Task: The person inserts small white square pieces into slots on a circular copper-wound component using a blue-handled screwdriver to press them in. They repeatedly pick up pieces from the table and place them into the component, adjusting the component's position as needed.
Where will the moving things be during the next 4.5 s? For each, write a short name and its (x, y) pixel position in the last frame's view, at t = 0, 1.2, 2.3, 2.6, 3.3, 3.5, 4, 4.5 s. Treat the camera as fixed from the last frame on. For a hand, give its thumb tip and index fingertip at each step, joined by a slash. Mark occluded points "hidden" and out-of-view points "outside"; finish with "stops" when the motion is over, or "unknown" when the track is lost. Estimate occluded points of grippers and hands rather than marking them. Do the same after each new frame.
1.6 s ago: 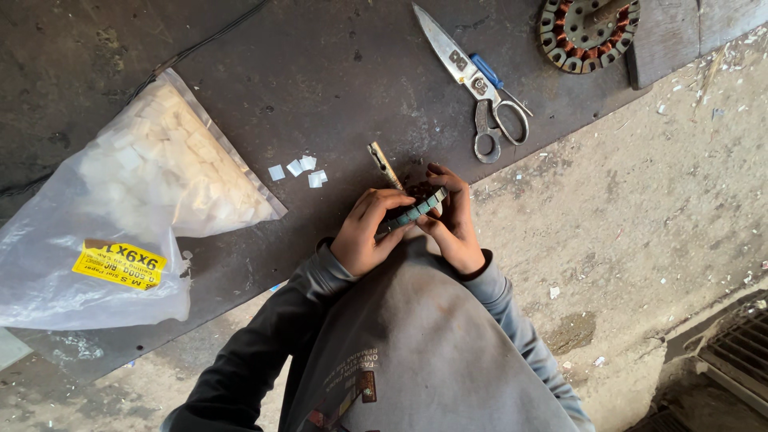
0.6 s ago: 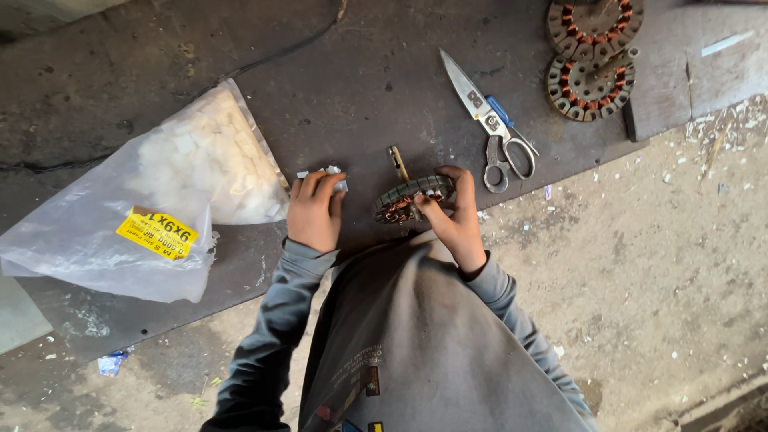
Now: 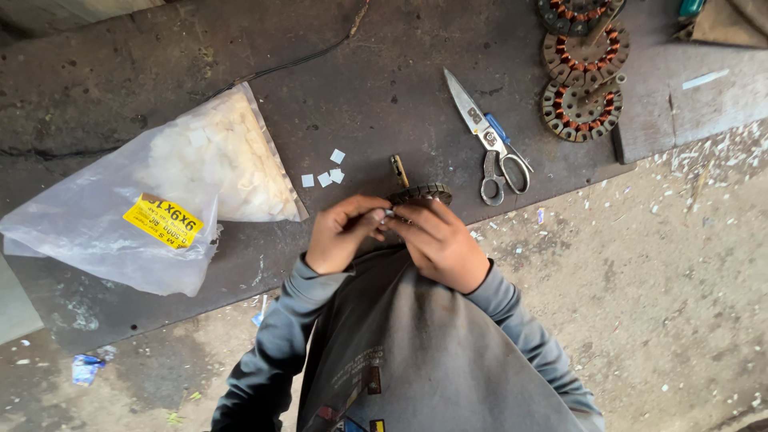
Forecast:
blue-handled screwdriver: (504, 138) (504, 138) (504, 138) (496, 126) (518, 106) (502, 151) (451, 163) (479, 187)
left hand: (377, 216)/(384, 207) (432, 211)/(421, 189) (424, 213)/(415, 186) (427, 209)/(419, 185) (431, 207)/(420, 187) (430, 206)/(418, 189) (434, 212)/(421, 188) (435, 210)/(427, 191)
right hand: (410, 235)/(395, 218) (550, 351)/(556, 337) (497, 132)/(509, 134) (492, 127)/(498, 115) (506, 106)/(522, 96) (509, 152)/(520, 131) (453, 167)/(464, 148) (482, 190)/(497, 174)

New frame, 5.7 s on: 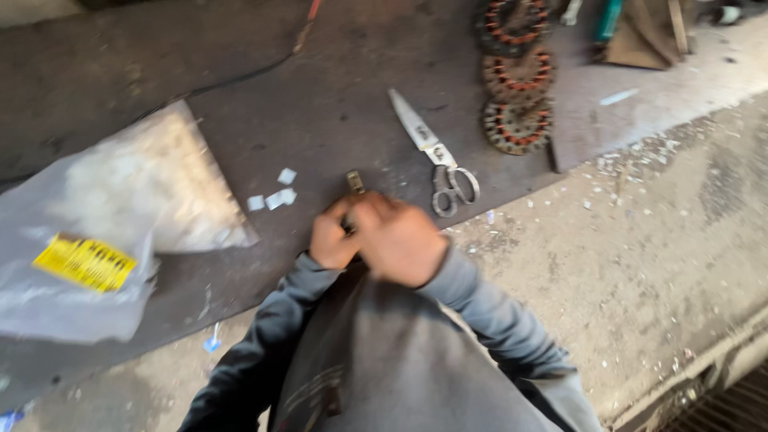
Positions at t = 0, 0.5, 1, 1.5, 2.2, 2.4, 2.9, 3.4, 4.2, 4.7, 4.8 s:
copper-wound stator with shaft: (358, 216) (363, 216) (357, 214) (361, 220) (370, 222) (370, 222) (378, 221) (373, 225) (372, 244) (374, 262) (376, 252)
left hand: (376, 222)/(370, 202) (376, 211)/(369, 195) (365, 211)/(359, 195) (363, 223)/(355, 204) (371, 234)/(369, 218) (373, 233)/(372, 218) (379, 233)/(375, 212) (379, 239)/(374, 209) (373, 249)/(370, 225) (370, 273)/(376, 247) (372, 262)/(377, 236)
right hand: (365, 245)/(350, 210) (422, 122)/(438, 62) (670, 406)/(628, 406) (509, 344)/(527, 313) (396, 237)/(392, 229) (397, 235)/(391, 225) (400, 244)/(387, 233) (396, 242)/(382, 227) (373, 268)/(386, 229) (374, 283)/(383, 246) (377, 280)/(385, 235)

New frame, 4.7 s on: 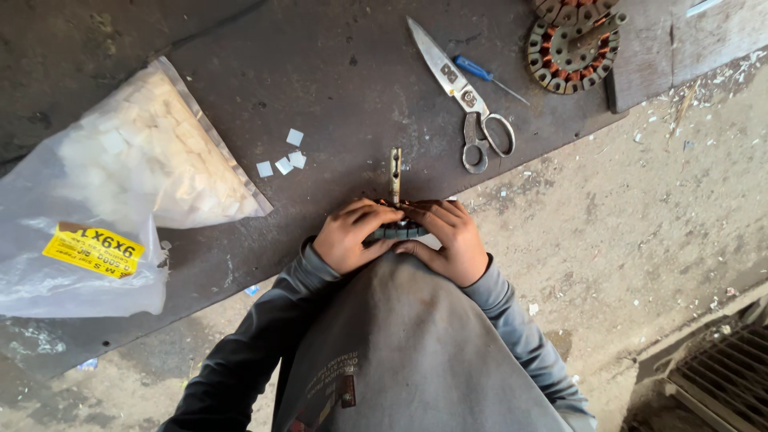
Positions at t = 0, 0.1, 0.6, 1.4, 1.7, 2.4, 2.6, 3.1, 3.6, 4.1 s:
copper-wound stator with shaft: (397, 227) (399, 216) (403, 198) (401, 179) (398, 179) (397, 181) (399, 181) (403, 182) (392, 182) (389, 183)
blue-handled screwdriver: (488, 77) (488, 77) (488, 77) (469, 77) (483, 77) (454, 152) (452, 140) (460, 171) (452, 172) (472, 167)
left hand: (394, 237)/(399, 210) (395, 226)/(399, 198) (397, 209)/(404, 183) (408, 188)/(391, 165) (408, 187)/(395, 159) (413, 189)/(400, 163) (413, 189)/(400, 163) (417, 193)/(406, 168) (401, 191)/(393, 167) (397, 191)/(389, 168)
right hand: (398, 249)/(406, 209) (400, 247)/(408, 197) (415, 205)/(412, 177) (467, 67)/(474, 57) (478, 78)/(489, 55) (465, 147)/(479, 133) (459, 138)/(471, 120) (469, 170)/(481, 157) (465, 167)/(476, 153) (493, 165)/(500, 146)

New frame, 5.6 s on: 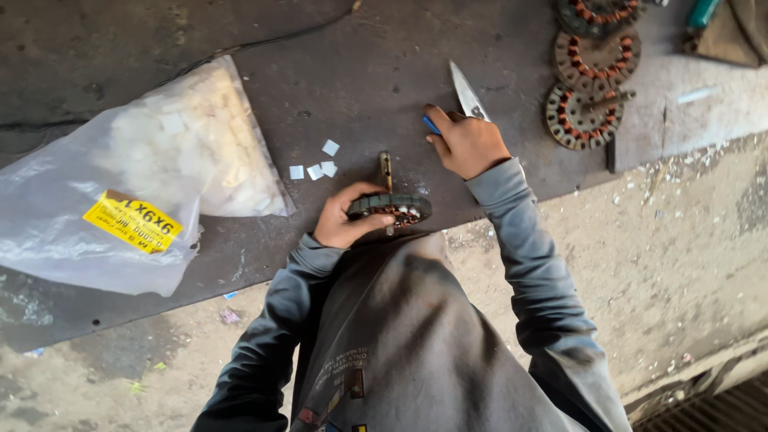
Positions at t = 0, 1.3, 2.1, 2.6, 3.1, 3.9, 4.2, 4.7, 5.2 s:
blue-handled screwdriver: (436, 130) (449, 201) (450, 205) (444, 203) (433, 119) (424, 133) (419, 141) stops
small white square piece: (330, 148) (330, 148) (330, 148) (330, 148) (330, 148) (359, 147) (406, 157) (427, 199) (410, 209)
right hand: (430, 136)/(427, 106) (464, 195)/(478, 187) (469, 199)/(482, 189) (461, 197)/(471, 185) (416, 121)/(430, 99) (366, 150)/(358, 141) (416, 166)/(413, 149) (431, 205)/(437, 197) (424, 217)/(419, 210)

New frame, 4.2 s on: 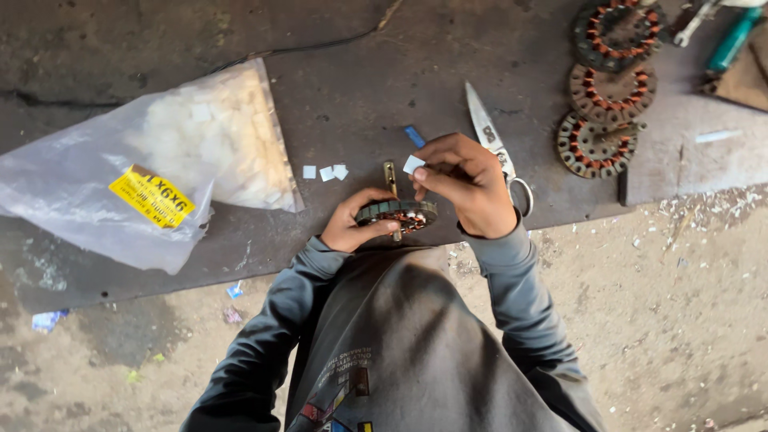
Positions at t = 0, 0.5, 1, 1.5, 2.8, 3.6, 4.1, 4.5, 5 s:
copper-wound stator with shaft: (396, 216) (397, 213) (400, 212) (404, 214) (408, 214) (398, 216) (398, 217) (398, 245) (401, 247)
small white square piece: (413, 164) (431, 209) (414, 218) (413, 220) hidden hidden hidden hidden hidden
left hand: (396, 226)/(397, 201) (396, 222)/(397, 197) (400, 222)/(400, 208) (405, 225)/(403, 210) (414, 225)/(411, 208) (402, 224)/(393, 203) (399, 223)/(396, 207) (400, 249)/(397, 228) (396, 258)/(401, 234)
right hand: (422, 174)/(420, 158) (434, 215)/(441, 208) (427, 227)/(422, 219) (423, 235)/(422, 227) (430, 239)/(417, 222) (392, 229)/(412, 197) (395, 229)/(413, 213) (394, 261)/(411, 230) (410, 256)/(421, 217)

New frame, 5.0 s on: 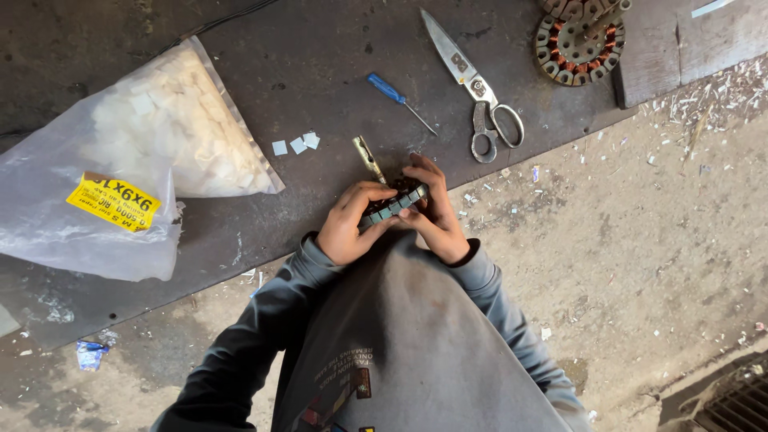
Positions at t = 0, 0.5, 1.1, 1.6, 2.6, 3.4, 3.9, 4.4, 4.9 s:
copper-wound stator with shaft: (394, 205) (392, 208) (394, 219) (390, 192) (392, 202) (394, 222) (397, 205) (395, 212) (394, 181)
left hand: (391, 218)/(389, 191) (387, 219)/(383, 196) (386, 228)/(393, 202) (387, 208)/(383, 178) (395, 223)/(384, 193) (389, 233)/(395, 205) (395, 214)/(398, 187) (389, 219)/(390, 198) (397, 190)/(390, 163)
right hand: (405, 213)/(408, 170) (390, 237)/(405, 192) (392, 242)/(413, 209) (402, 206)/(418, 160) (407, 212)/(412, 171) (388, 243)/(410, 207) (404, 222)/(424, 176) (398, 220)/(413, 191) (424, 182)/(424, 159)

